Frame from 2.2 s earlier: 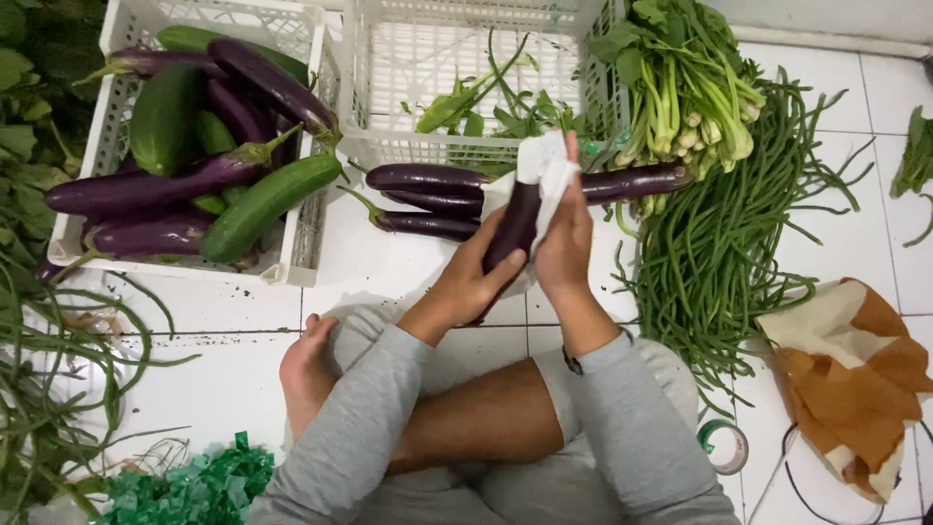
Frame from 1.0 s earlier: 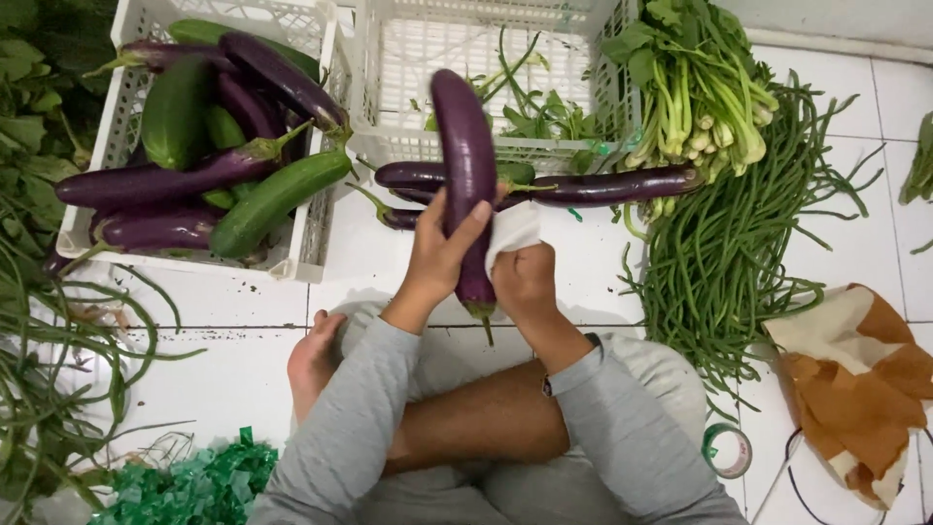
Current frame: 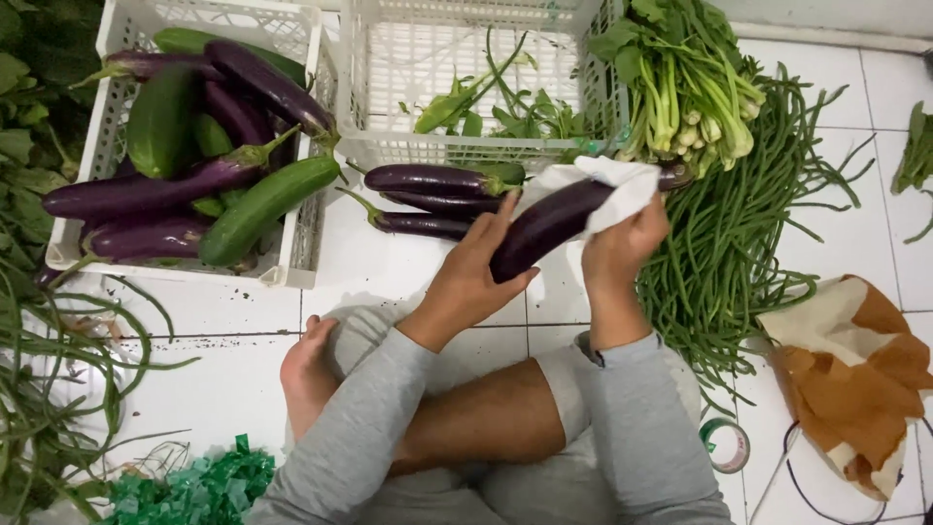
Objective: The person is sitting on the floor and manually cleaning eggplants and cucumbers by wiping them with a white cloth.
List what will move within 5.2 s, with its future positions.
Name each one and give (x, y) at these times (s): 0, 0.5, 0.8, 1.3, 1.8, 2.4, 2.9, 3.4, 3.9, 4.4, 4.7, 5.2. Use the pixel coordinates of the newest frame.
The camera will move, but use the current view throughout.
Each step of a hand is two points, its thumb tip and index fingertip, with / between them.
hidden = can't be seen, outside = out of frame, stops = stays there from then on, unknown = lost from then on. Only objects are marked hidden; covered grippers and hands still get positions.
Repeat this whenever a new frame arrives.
large curved purple eggplant: (548, 223) (461, 187) (447, 184) (482, 199) (504, 202) (533, 220) (469, 178) (468, 179) (504, 220) (478, 215) (510, 231) (500, 259)
white cloth: (612, 187) (489, 224) (475, 228) (540, 219) (560, 219) (519, 241) (501, 250) (567, 182) (550, 191) (513, 220) (552, 206) (539, 187)
left hand: (536, 271)/(518, 192) (484, 227)/(475, 202) (498, 232)/(453, 179) (501, 243)/(484, 194) (501, 251)/(492, 201) (507, 263)/(503, 211) (482, 224)/(456, 176) (474, 229)/(454, 178) (498, 262)/(489, 204) (502, 250)/(486, 191) (511, 275)/(506, 214) (514, 248)/(511, 198)
right hand: (633, 185)/(606, 180) (442, 275)/(417, 260) (478, 232)/(510, 195) (614, 189)/(540, 175) (671, 190)/(595, 138) (705, 175)/(684, 146) (504, 244)/(523, 230) (607, 171)/(602, 160) (557, 176)/(544, 176) (554, 258)/(556, 181) (580, 177)/(571, 182) (544, 220)/(532, 164)

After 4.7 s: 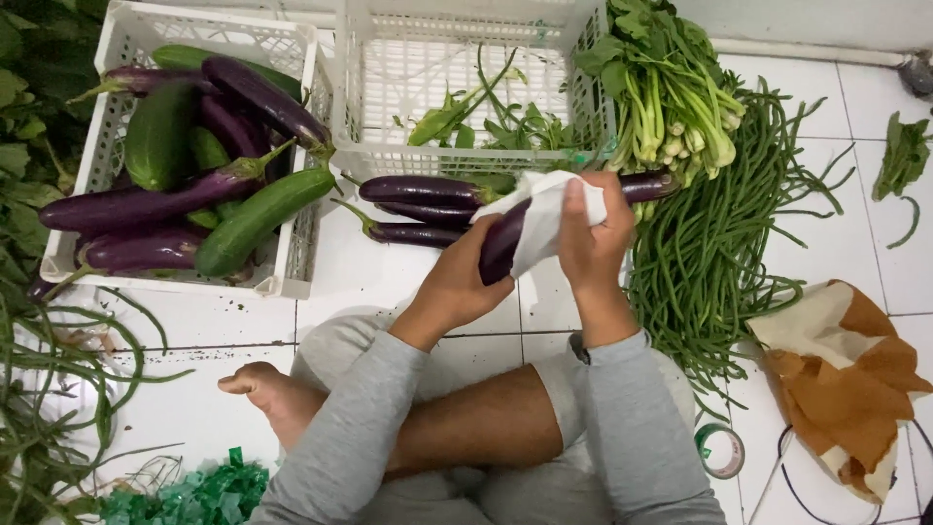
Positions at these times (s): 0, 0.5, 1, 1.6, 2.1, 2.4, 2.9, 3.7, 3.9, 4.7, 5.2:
large curved purple eggplant: (507, 236) (499, 263) (436, 187) (414, 185) (302, 125) (196, 120) (210, 129) stops
long-stemmed purple eggplant: (423, 191) (423, 191) (423, 191) (423, 191) (423, 191) (423, 191) (423, 191) (432, 190) (442, 208) (503, 220) (442, 221)
white cloth: (548, 211) (535, 193) (435, 205) (457, 161) (468, 230) (470, 235) (519, 217) (547, 210) (558, 205) (572, 207) (501, 232)
left hand: (510, 279)/(503, 220) (512, 252)/(508, 205) (405, 202)/(441, 191) (439, 185)/(412, 161) (336, 157)/(237, 113) (275, 158)/(232, 124) (273, 135)/(259, 118) (424, 209)/(420, 178) (431, 224)/(416, 196) (501, 222)/(481, 186) (486, 229)/(465, 225)
right hand: (574, 183)/(566, 188) (541, 224)/(528, 170) (477, 228)/(471, 192) (466, 238)/(435, 220) (501, 220)/(493, 243) (503, 213)/(478, 225) (551, 177)/(527, 176) (595, 166)/(568, 167) (607, 164)/(579, 162) (601, 185)/(600, 174) (508, 218)/(511, 183)

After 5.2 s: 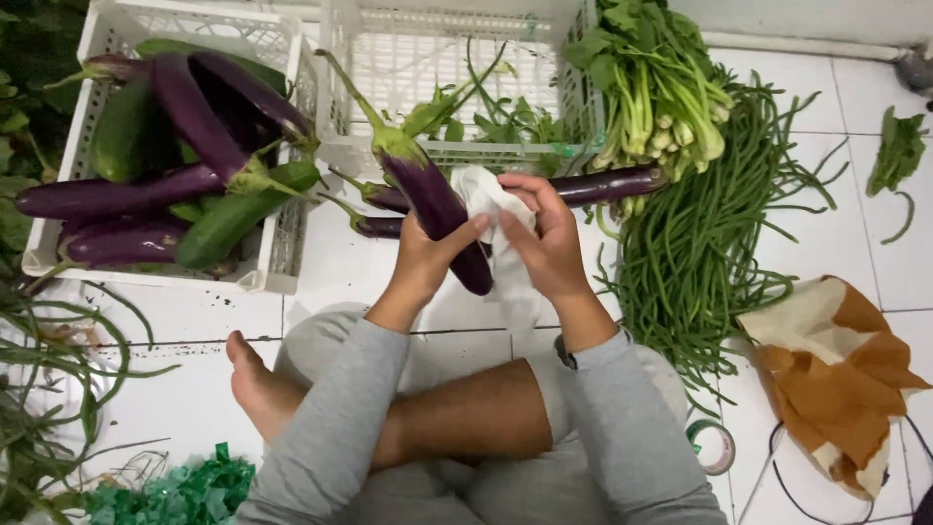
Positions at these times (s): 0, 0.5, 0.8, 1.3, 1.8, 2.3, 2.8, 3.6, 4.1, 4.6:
long-stemmed purple eggplant: (437, 211) (412, 197) (416, 198) (411, 202) (416, 214) (460, 255) (500, 259) (572, 307) (535, 300) (482, 299)
white cloth: (499, 226) (483, 207) (479, 205) (478, 211) (491, 221) (517, 245) (504, 256) (530, 283) (529, 282) (519, 280)
left hand: (484, 223)/(462, 219) (466, 216)/(448, 203) (466, 223)/(452, 206) (458, 220)/(445, 206) (463, 222)/(443, 207) (475, 238)/(455, 223) (491, 246)/(450, 218) (512, 283)/(499, 255) (512, 283)/(494, 261) (497, 278)/(484, 257)
right hand: (506, 211)/(509, 176) (523, 199)/(513, 199) (487, 218)/(498, 203) (486, 223)/(501, 199) (533, 212)/(527, 203) (571, 232)/(568, 228) (678, 323)/(665, 326) outside unknown

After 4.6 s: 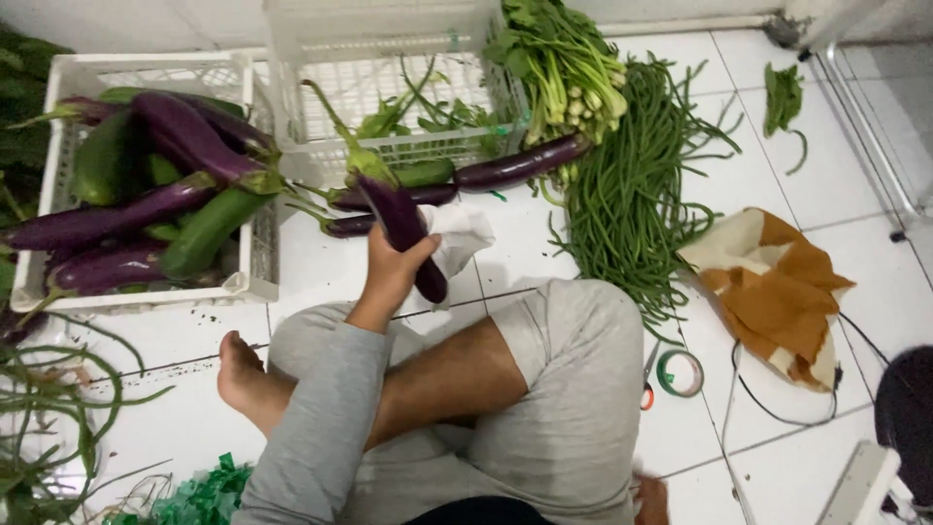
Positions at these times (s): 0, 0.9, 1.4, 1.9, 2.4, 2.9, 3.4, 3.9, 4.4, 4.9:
long-stemmed purple eggplant: (398, 222) (326, 177) (358, 202) (420, 255) (367, 217) (332, 171) (425, 163) (366, 180) (381, 184) (338, 181)
white cloth: (456, 241) (431, 213) (427, 195) (433, 153) (328, 168) (376, 181) (449, 156) (397, 215) (423, 261) (423, 304)
left hand: (436, 241)/(422, 226) (365, 170)/(359, 172) (409, 186)/(372, 171) (395, 204)/(402, 200) (332, 197)/(364, 181) (290, 186)/(322, 163) (409, 179)/(413, 150) (342, 175)/(357, 155) (389, 182)/(361, 150) (365, 168)/(328, 148)
right hand: (634, 471)/(638, 461) (453, 156)/(447, 159) (444, 178)/(439, 175) (414, 215)/(415, 171) (388, 222)/(386, 183) (461, 198)/(460, 186) (435, 166)/(466, 144) (384, 224)/(389, 213) (432, 198)/(404, 227) (407, 222)/(394, 250)

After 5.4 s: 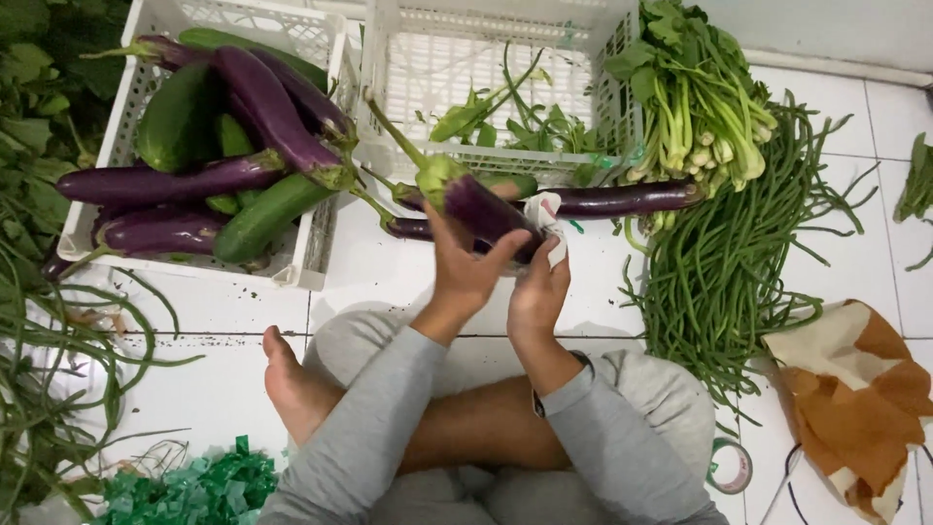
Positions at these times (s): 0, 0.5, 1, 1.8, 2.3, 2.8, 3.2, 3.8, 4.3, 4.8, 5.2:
long-stemmed purple eggplant: (484, 213) (538, 228) (411, 179) (514, 156) (481, 171) (517, 177) (472, 167) (564, 217) (402, 154) (500, 191) (466, 179)
white cloth: (545, 222) (576, 227) (464, 226) (516, 263) (507, 202) (541, 205) (498, 203) (592, 235) (458, 225) (532, 207) (519, 234)
left hand: (526, 231)/(468, 184) (535, 241)/(524, 190) (390, 185)/(416, 152) (526, 218)/(489, 150) (480, 204)/(467, 161) (501, 220)/(494, 163) (461, 201)/(456, 151) (556, 265)/(540, 195) (404, 183)/(386, 149) (481, 217)/(485, 173) (494, 215)/(454, 170)
right hand: (550, 244)/(541, 218) (581, 252)/(569, 213) (461, 277)/(453, 216) (542, 239)/(522, 216) (490, 277)/(494, 205) (508, 273)/(531, 201) (492, 281)/(475, 221) (566, 255)/(596, 189) (450, 317)/(426, 260) (519, 286)/(512, 216) (512, 273)/(528, 202)

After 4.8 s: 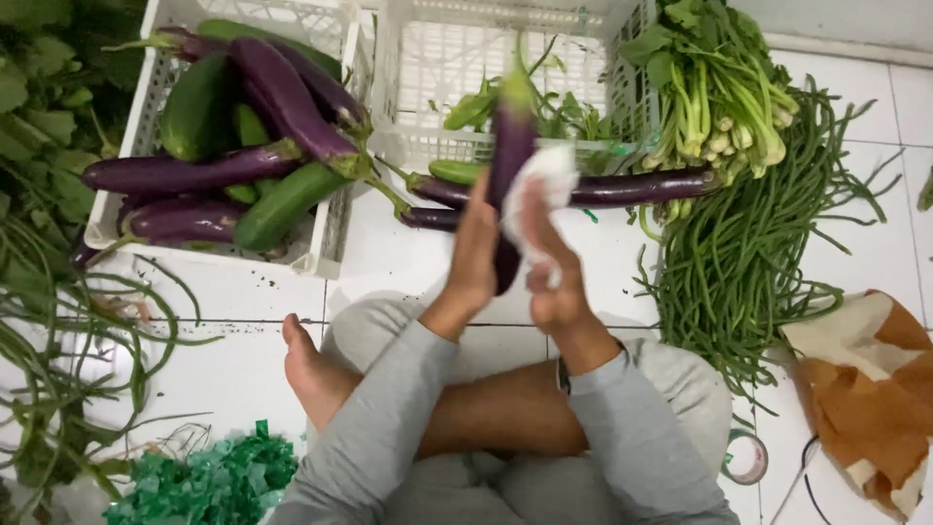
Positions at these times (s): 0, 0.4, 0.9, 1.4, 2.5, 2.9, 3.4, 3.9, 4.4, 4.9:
long-stemmed purple eggplant: (509, 182) (478, 170) (506, 188) (453, 176) (552, 212) (560, 222) (465, 191) (205, 107) (201, 117) (250, 161)
slim dark purple eggplant: (434, 219) (434, 219) (434, 219) (434, 219) (434, 219) (434, 219) (434, 219) (434, 219) (434, 219) (482, 256)
white cloth: (541, 197) (528, 225) (503, 312) (530, 248) (603, 225) (631, 215) (505, 197) (450, 290) (490, 240) (575, 213)
left hand: (490, 208)/(493, 165) (503, 206)/(463, 163) (543, 234)/(503, 199) (486, 204)/(461, 170) (554, 253)/(541, 194) (574, 269)/(550, 203) (463, 204)/(457, 152) (301, 143)/(196, 90) (283, 163)/(257, 137) (519, 257)/(491, 211)
right hand: (529, 276)/(521, 206) (521, 262)/(537, 193) (533, 221)/(518, 206) (577, 227)/(541, 214) (565, 224)/(539, 214) (677, 210)/(663, 157) (493, 241)/(476, 197) (465, 258)/(439, 248) (549, 205)/(513, 209) (656, 205)/(626, 174)

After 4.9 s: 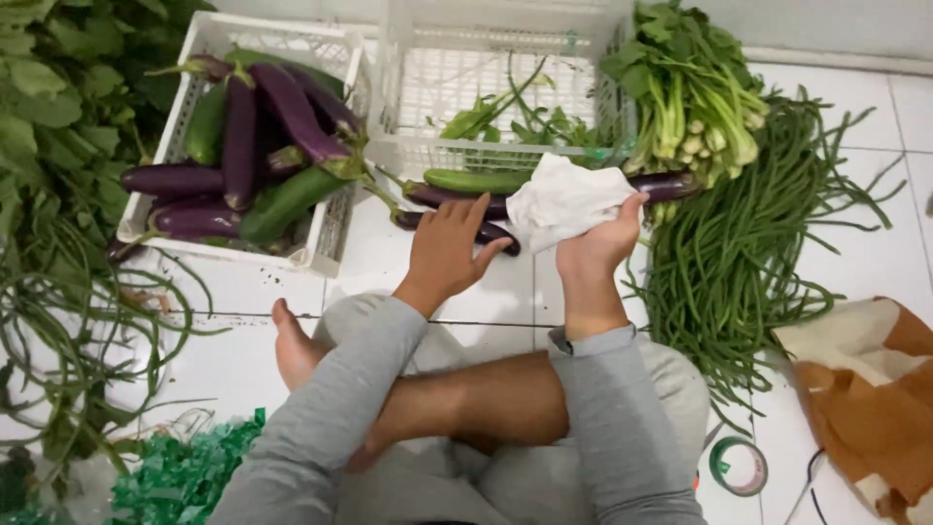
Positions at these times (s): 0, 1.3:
slim dark purple eggplant: (461, 229) (586, 211)
white cloth: (566, 200) (547, 194)
left hand: (506, 239)/(483, 195) (550, 252)/(543, 228)
right hand: (644, 193)/(618, 163) (635, 160)/(609, 157)

